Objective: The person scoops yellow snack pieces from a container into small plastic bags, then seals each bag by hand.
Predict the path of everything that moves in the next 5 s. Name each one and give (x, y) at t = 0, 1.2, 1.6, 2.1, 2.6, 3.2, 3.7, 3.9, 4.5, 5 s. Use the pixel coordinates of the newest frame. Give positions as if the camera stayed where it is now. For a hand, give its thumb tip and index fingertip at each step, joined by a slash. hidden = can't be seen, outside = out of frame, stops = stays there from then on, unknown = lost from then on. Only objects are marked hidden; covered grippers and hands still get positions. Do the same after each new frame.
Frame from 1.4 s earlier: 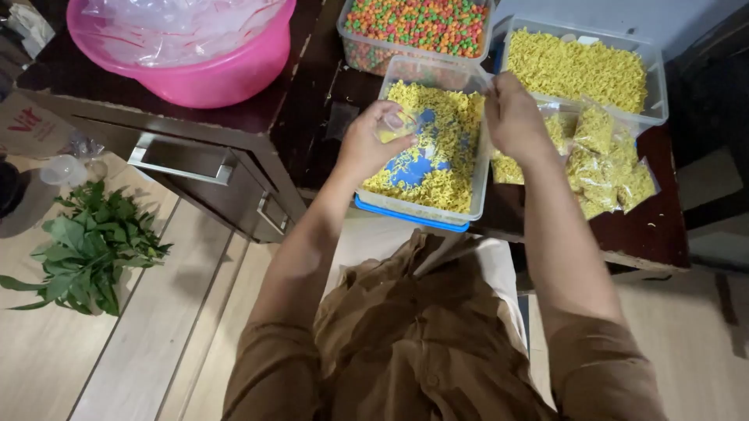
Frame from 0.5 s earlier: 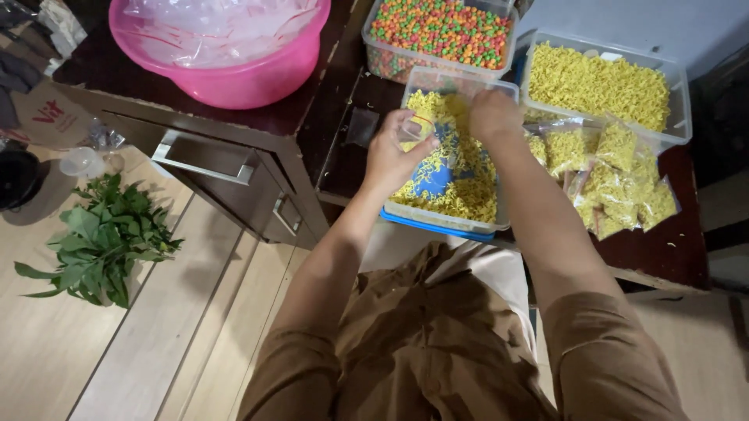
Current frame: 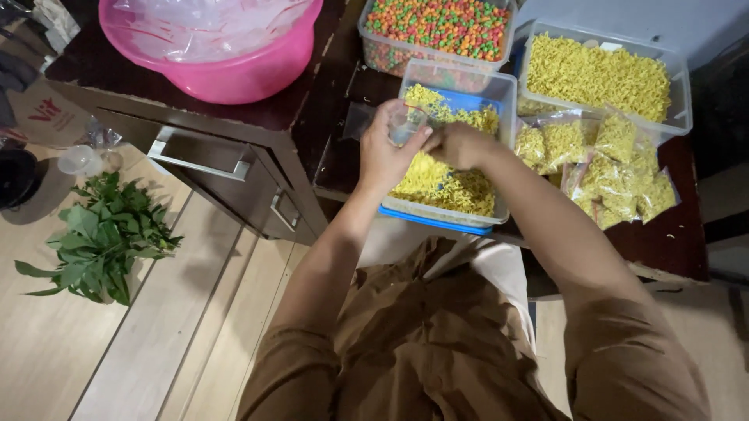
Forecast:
clear plastic spoon: (428, 150) (464, 128) (437, 134) (457, 157) (458, 181) (466, 125) (437, 142) (480, 98) (436, 184) (447, 178)
small clear zip bag: (406, 129) (427, 143) (423, 141) (421, 128) (420, 139) (428, 145) (428, 146) (424, 146) (410, 132) (412, 137)
left hand: (431, 130)/(404, 102) (440, 158)/(433, 121) (440, 154)/(432, 120) (436, 142)/(425, 115) (442, 154)/(431, 122) (445, 158)/(435, 132) (442, 160)/(436, 135) (435, 162)/(437, 128) (431, 144)/(421, 118) (433, 148)/(427, 124)
right hand: (432, 155)/(424, 155) (487, 127)/(479, 124) (455, 133)/(454, 137) (484, 168)/(485, 178) (463, 179)/(459, 177) (480, 117)/(474, 119) (453, 156)/(462, 155) (535, 87)/(509, 120) (439, 191)/(443, 193) (457, 174)/(449, 175)

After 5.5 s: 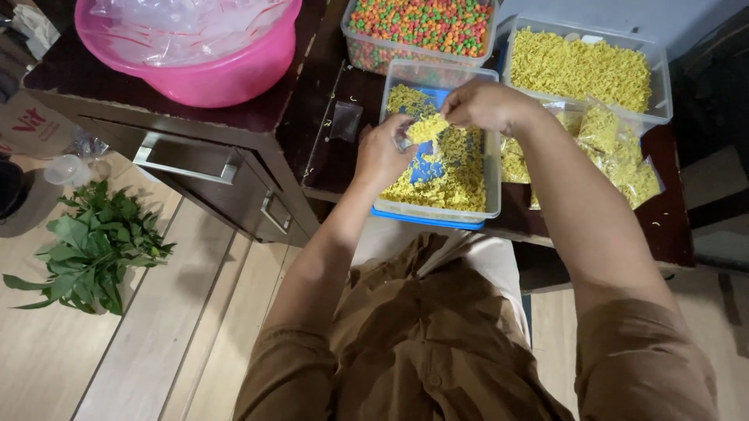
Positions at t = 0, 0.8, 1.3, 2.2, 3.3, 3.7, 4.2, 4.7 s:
clear plastic spoon: (433, 125) (454, 112) (451, 121) (447, 138) (436, 161) (420, 181) (442, 136) (417, 135)
small clear zip bag: (405, 140) (396, 119) (403, 129) (410, 143) (397, 130) (398, 133) (407, 142) (410, 144)
left hand: (418, 152)/(415, 125) (418, 123)/(415, 104) (431, 136)/(415, 104) (421, 152)/(418, 125) (407, 137)/(405, 108) (414, 145)/(406, 109) (418, 152)/(417, 118) (421, 156)/(417, 113)
right hand: (447, 126)/(446, 122) (478, 112)/(468, 113) (411, 180)/(414, 185) (470, 134)/(457, 134) (456, 156)/(453, 161) (424, 173)/(416, 177) (457, 125)/(447, 123) (432, 123)/(427, 129)

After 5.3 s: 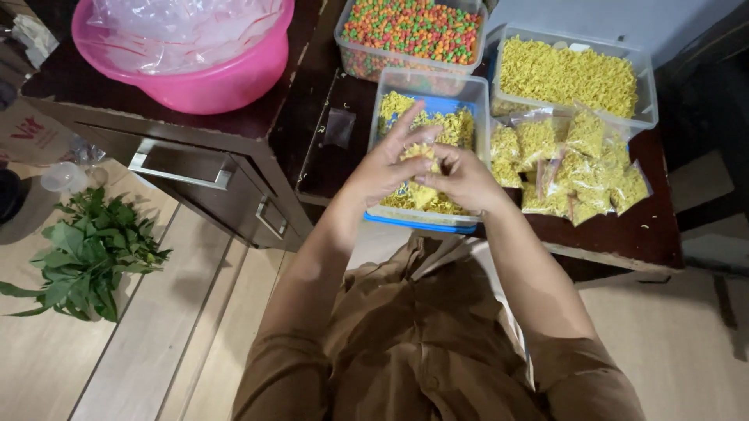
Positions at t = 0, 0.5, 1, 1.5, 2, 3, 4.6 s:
small clear zip bag: (420, 170) (419, 154) (418, 163) (413, 161) (425, 164) (428, 172) (430, 153)
left hand: (436, 165)/(425, 100) (395, 136)/(390, 113) (417, 153)/(415, 140) (404, 140)/(408, 141) (408, 138)/(411, 139) (430, 163)/(432, 157) (431, 159)/(416, 123)
right hand: (414, 181)/(407, 148) (443, 160)/(441, 140) (413, 173)/(420, 154) (438, 151)/(434, 147) (451, 138)/(443, 140) (435, 155)/(434, 156) (452, 165)/(435, 143)

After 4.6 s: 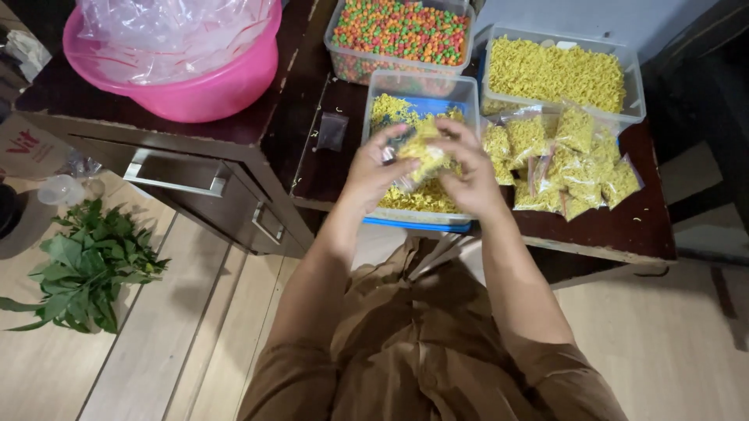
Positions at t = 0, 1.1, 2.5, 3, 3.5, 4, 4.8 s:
clear plastic spoon: hidden hidden hidden hidden hidden (429, 100) (402, 124)
small clear zip bag: (421, 154) (566, 117) stops
small clear zip bag: hidden hidden (414, 160) (408, 160) (405, 163) (372, 118) (375, 117)
left hand: (423, 160)/(407, 125) (255, 38)/(240, 39) (419, 158)/(416, 156) (420, 185)/(408, 141) (422, 184)/(414, 144) (396, 123)/(377, 104) (390, 119)/(366, 99)
right hand: (443, 165)/(425, 144) (420, 174)/(420, 160) (422, 144)/(426, 134) (421, 170)/(429, 171) (419, 171)/(415, 173) (446, 108)/(446, 109) (407, 140)/(411, 145)

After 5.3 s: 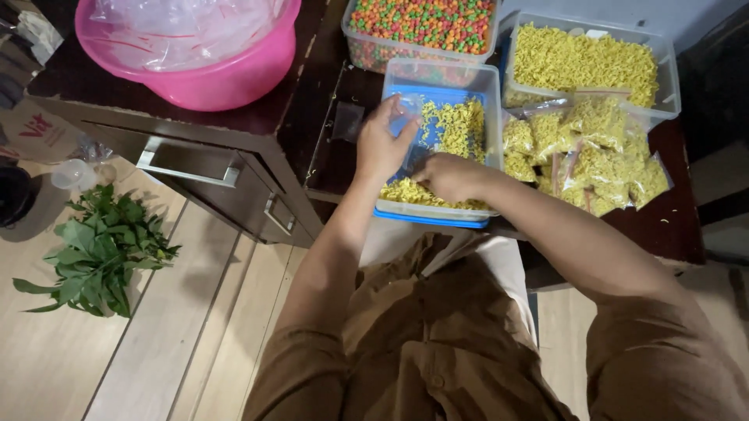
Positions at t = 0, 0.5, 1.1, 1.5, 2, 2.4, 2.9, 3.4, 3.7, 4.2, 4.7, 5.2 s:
clear plastic spoon: (413, 182) (437, 171) (454, 109) (423, 119) (467, 97) (467, 115) (444, 186) (439, 172) (453, 141) (446, 117) (423, 115) (429, 146)
small clear zip bag: (406, 118) (420, 123) (419, 125) (416, 129) (415, 123) (418, 124) (419, 123) (418, 124) (418, 123) (419, 129) (414, 126) (405, 115)
left hand: (421, 123)/(402, 97) (427, 134)/(414, 105) (428, 135)/(419, 111) (429, 139)/(418, 114) (425, 131)/(411, 120) (426, 132)/(414, 114) (428, 140)/(416, 113) (429, 138)/(415, 111) (426, 139)/(416, 112) (428, 140)/(420, 119) (427, 135)/(417, 116) (409, 118)/(402, 98)
right hand: (428, 182)/(423, 191) (452, 161)/(444, 166) (473, 105)/(465, 106) (447, 127)/(444, 130) (480, 117)/(492, 116) (489, 132)/(499, 139) (449, 183)/(444, 186) (449, 173)/(443, 165) (466, 143)/(460, 135) (456, 110)/(458, 110) (444, 97)/(449, 116) (450, 147)/(441, 158)

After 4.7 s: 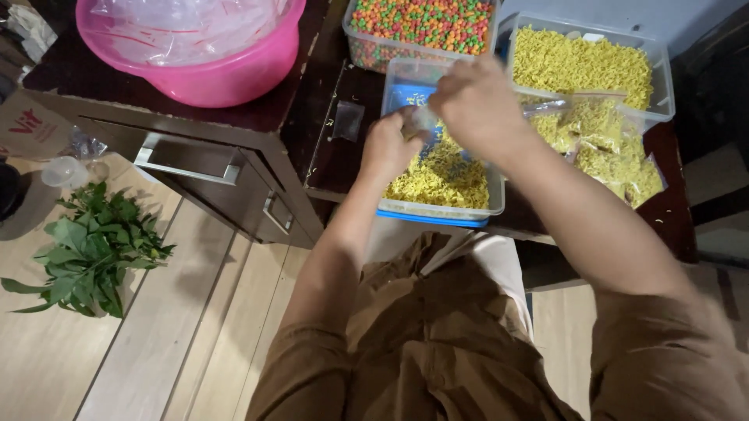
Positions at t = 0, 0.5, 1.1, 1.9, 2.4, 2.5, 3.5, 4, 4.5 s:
clear plastic spoon: (426, 115) (430, 146) (441, 170) (443, 119) (465, 108) (468, 117) (442, 159) (440, 122) (436, 135)
small clear zip bag: (415, 125) (407, 114) (401, 123) (426, 137) (419, 147) (415, 138) (396, 140) (417, 143) (421, 148)
left hand: (429, 134)/(418, 115) (411, 117)/(405, 97) (406, 130)/(399, 101) (436, 144)/(428, 114) (419, 135)/(419, 116) (420, 136)/(421, 116) (405, 140)/(394, 111) (427, 148)/(417, 119) (430, 151)/(423, 128)
right hand: (447, 97)/(452, 116) (451, 147)/(442, 158) (449, 162)/(442, 161) (453, 112)/(453, 125) (494, 108)/(487, 109) (493, 122)/(487, 120) (453, 150)/(450, 153) (452, 105)/(450, 117) (450, 127)/(451, 134)

